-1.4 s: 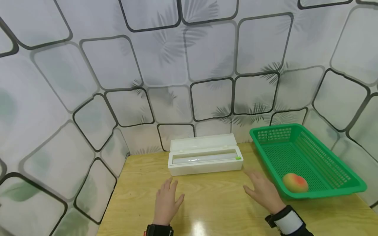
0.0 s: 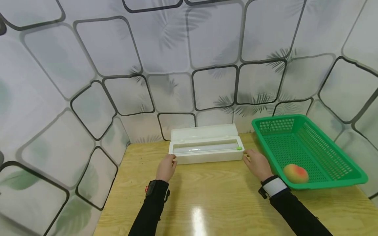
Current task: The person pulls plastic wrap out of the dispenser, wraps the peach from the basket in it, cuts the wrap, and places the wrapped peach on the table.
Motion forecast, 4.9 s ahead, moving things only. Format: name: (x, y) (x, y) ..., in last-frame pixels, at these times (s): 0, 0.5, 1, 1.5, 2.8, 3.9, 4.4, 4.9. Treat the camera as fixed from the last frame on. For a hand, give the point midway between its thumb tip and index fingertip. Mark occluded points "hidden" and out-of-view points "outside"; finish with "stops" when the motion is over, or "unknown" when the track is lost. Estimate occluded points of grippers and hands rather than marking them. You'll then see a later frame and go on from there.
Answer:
clear plastic wrap: (206, 149) (206, 149) (208, 149) (207, 149) (206, 148) (205, 144) (205, 141) (205, 140)
left hand: (177, 160) (177, 148) (179, 151) (179, 146) (178, 147) (177, 142) unknown
right hand: (243, 155) (239, 148) (240, 150) (234, 147) (235, 145) (237, 138) (237, 132) (238, 127)

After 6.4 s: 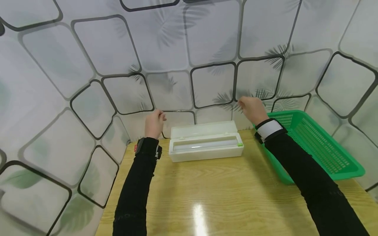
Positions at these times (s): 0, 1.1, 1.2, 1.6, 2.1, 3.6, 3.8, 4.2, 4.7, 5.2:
clear plastic wrap: (203, 127) (203, 120) (203, 120) (203, 121) (204, 132) (211, 178) (212, 180) (211, 183) (211, 186) (211, 187)
left hand: (164, 114) (157, 100) (156, 99) (153, 101) (151, 124) (168, 215) (173, 222) (175, 229) (174, 231) (174, 234)
right hand: (238, 103) (242, 88) (241, 87) (243, 89) (252, 115) (260, 208) (258, 215) (252, 221) (256, 227) (257, 227)

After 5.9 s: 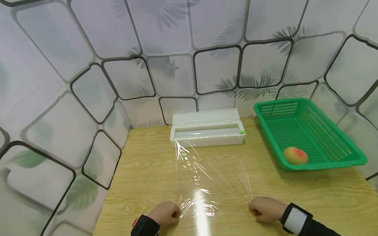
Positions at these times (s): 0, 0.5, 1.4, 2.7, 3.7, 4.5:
left hand: (175, 219) (175, 206) (177, 161) (178, 167) (178, 171) (179, 171)
right hand: (257, 216) (253, 199) (246, 143) (242, 138) (257, 136) (291, 142)

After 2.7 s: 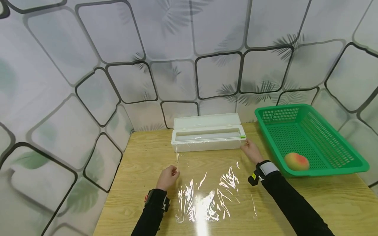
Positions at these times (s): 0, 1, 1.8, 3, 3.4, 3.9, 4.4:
yellow and red peach: (297, 162) (297, 162) (297, 162) (294, 160) (295, 158) (298, 148) (266, 148)
right hand: (243, 142) (258, 141) (292, 147) (293, 164) (295, 160) (297, 149) (265, 150)

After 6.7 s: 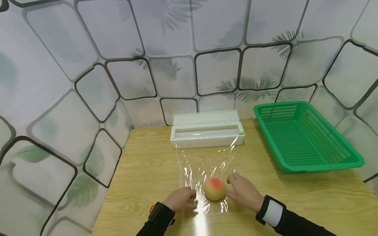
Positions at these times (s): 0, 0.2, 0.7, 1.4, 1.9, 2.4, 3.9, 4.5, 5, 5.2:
left hand: (194, 202) (195, 216) (192, 218) (197, 218) (198, 208) (193, 198) (206, 194) (214, 193) (215, 187) (214, 185)
right hand: (226, 187) (236, 200) (242, 212) (240, 203) (242, 200) (246, 195) (238, 199) (238, 198) (242, 197) (244, 195)

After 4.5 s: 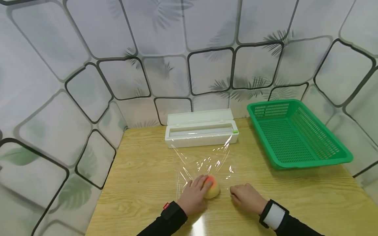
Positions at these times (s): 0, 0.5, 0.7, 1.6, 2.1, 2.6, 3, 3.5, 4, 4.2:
yellow and red peach: (210, 187) (210, 186) (209, 184) (205, 176) (204, 174) (205, 173) stops
left hand: (209, 191) (209, 186) (209, 184) (203, 172) (201, 169) (190, 190) (179, 180) (171, 168) (208, 171) (208, 171)
right hand: (233, 196) (236, 195) (238, 193) (215, 183) (208, 181) (208, 178) (209, 177) (209, 176) (209, 177) (211, 174)

